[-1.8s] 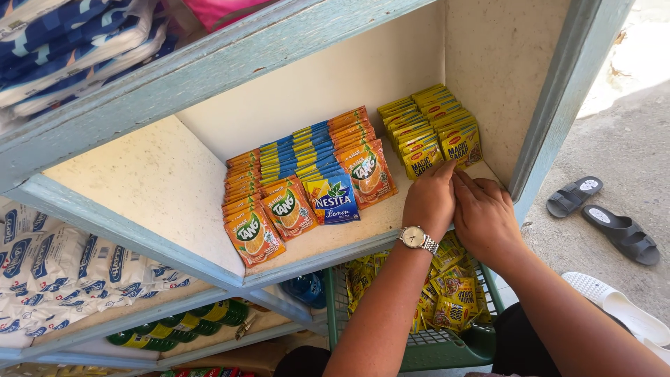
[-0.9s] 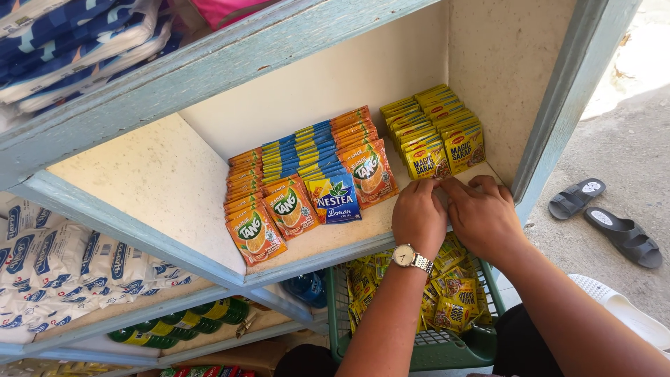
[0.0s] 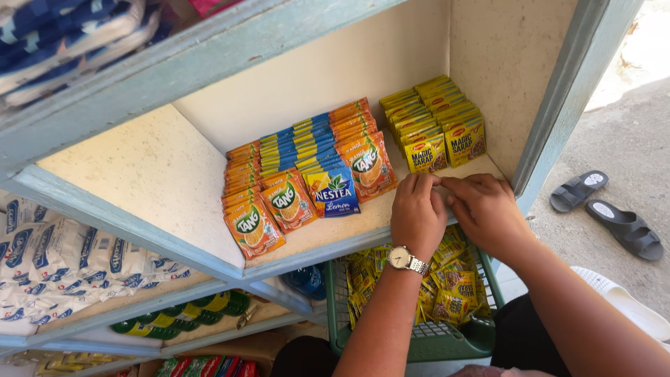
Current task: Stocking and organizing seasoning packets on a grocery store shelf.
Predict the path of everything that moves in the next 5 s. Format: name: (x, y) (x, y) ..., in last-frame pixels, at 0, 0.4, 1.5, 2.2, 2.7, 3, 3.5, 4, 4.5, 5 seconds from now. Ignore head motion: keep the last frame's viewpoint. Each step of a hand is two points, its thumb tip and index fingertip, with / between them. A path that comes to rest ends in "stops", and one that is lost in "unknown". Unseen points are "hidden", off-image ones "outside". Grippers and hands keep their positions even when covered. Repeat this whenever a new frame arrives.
yellow Magic Sarap seasoning packet: hidden hidden hidden (418, 262) (416, 254) (422, 248) (423, 247) (415, 230) (431, 195) (442, 172)
left hand: (432, 190)/(436, 183) (410, 250)/(412, 249) (427, 308)/(432, 302) (419, 276)/(423, 273) (417, 265)/(414, 261) (421, 261)/(419, 260) (415, 259)/(415, 258) (409, 248)/(405, 244) (417, 209)/(415, 202) (431, 181)/(427, 178)
right hand: (453, 199)/(447, 179) (433, 245)/(426, 244) (452, 318)/(448, 319) (430, 266)/(421, 250) (427, 262)/(419, 251) (432, 252)/(426, 243) (436, 239)/(436, 224) (435, 228)/(432, 207) (450, 207)/(452, 176) (456, 197)/(463, 151)

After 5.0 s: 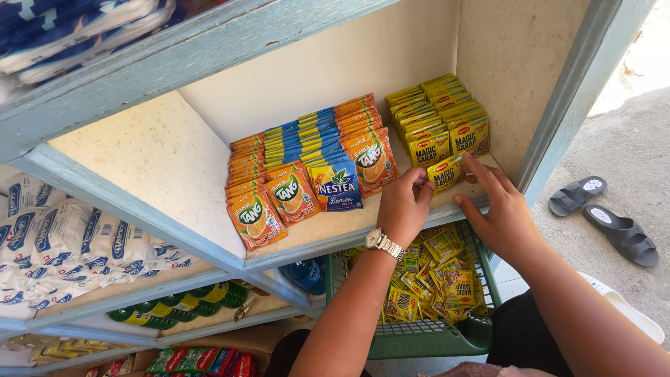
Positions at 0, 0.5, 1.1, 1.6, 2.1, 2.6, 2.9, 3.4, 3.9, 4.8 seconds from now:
yellow Magic Sarap seasoning packet: (445, 174) (466, 155) (466, 149) (467, 145) (468, 146) (468, 144) (468, 145) (461, 149) stops
left hand: (434, 183)/(429, 180) (450, 166)/(449, 161) (449, 168)/(442, 138) (447, 169)/(450, 151) (443, 169)/(451, 156) (443, 169)/(452, 155) (442, 170)/(451, 154) (444, 173)/(447, 164) (446, 177)/(449, 165) (421, 308)/(422, 302)
right hand: (458, 199)/(467, 154) (472, 197)/(461, 165) (460, 197)/(458, 167) (458, 196)/(458, 165) (455, 195)/(459, 162) (457, 197)/(459, 160) (456, 197)/(458, 161) (457, 197)/(461, 164) (454, 196)/(461, 182) (390, 278)/(382, 272)

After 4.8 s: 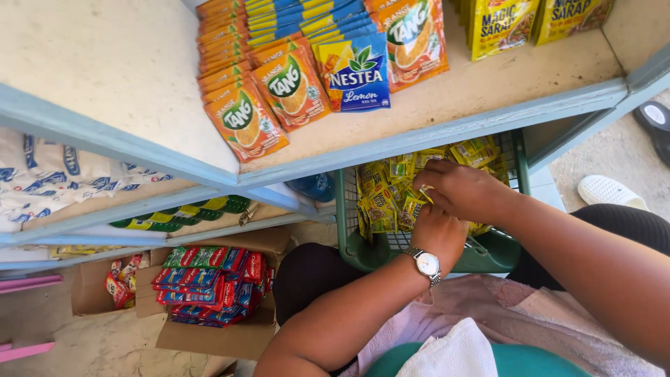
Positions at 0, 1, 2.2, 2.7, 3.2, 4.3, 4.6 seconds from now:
left hand: (457, 227)/(459, 220) (470, 229)/(460, 231) (466, 218)/(468, 204) (456, 204)/(452, 209) (462, 211)/(459, 218) (473, 213)/(469, 219) (473, 213)/(470, 217)
right hand: (429, 197)/(419, 189) (450, 209)/(436, 194) (484, 208)/(476, 212) (491, 230)/(474, 207) (481, 207)/(481, 202) (503, 215)/(498, 202) (502, 218)/(498, 205)

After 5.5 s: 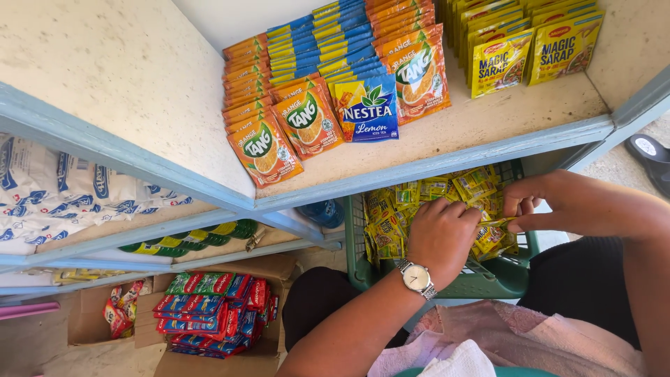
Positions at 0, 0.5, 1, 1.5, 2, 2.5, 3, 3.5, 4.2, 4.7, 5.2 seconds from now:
yellow Magic Sarap seasoning packet: (495, 222) (498, 205) (499, 182) (514, 161) (550, 134) (560, 111) (573, 81) (553, 65) (538, 65) (538, 73) (548, 99)
left hand: (478, 227)/(473, 223) (486, 217)/(476, 209) (474, 193)/(483, 181) (476, 182)/(500, 161) (507, 152)/(537, 129) (525, 123)/(558, 98) (535, 99)/(566, 74) (516, 87)/(522, 41) (510, 85)/(500, 64) (513, 92)/(520, 59) (507, 102)/(528, 85)
right hand: (509, 229)/(513, 222) (519, 212)/(515, 202) (524, 191)/(517, 176) (541, 167)/(534, 148) (557, 140)/(553, 118) (571, 128)/(585, 117) (550, 138)/(585, 84) (537, 136)/(576, 79) (535, 134)/(553, 92) (550, 134)/(576, 89) (591, 112)/(597, 94)

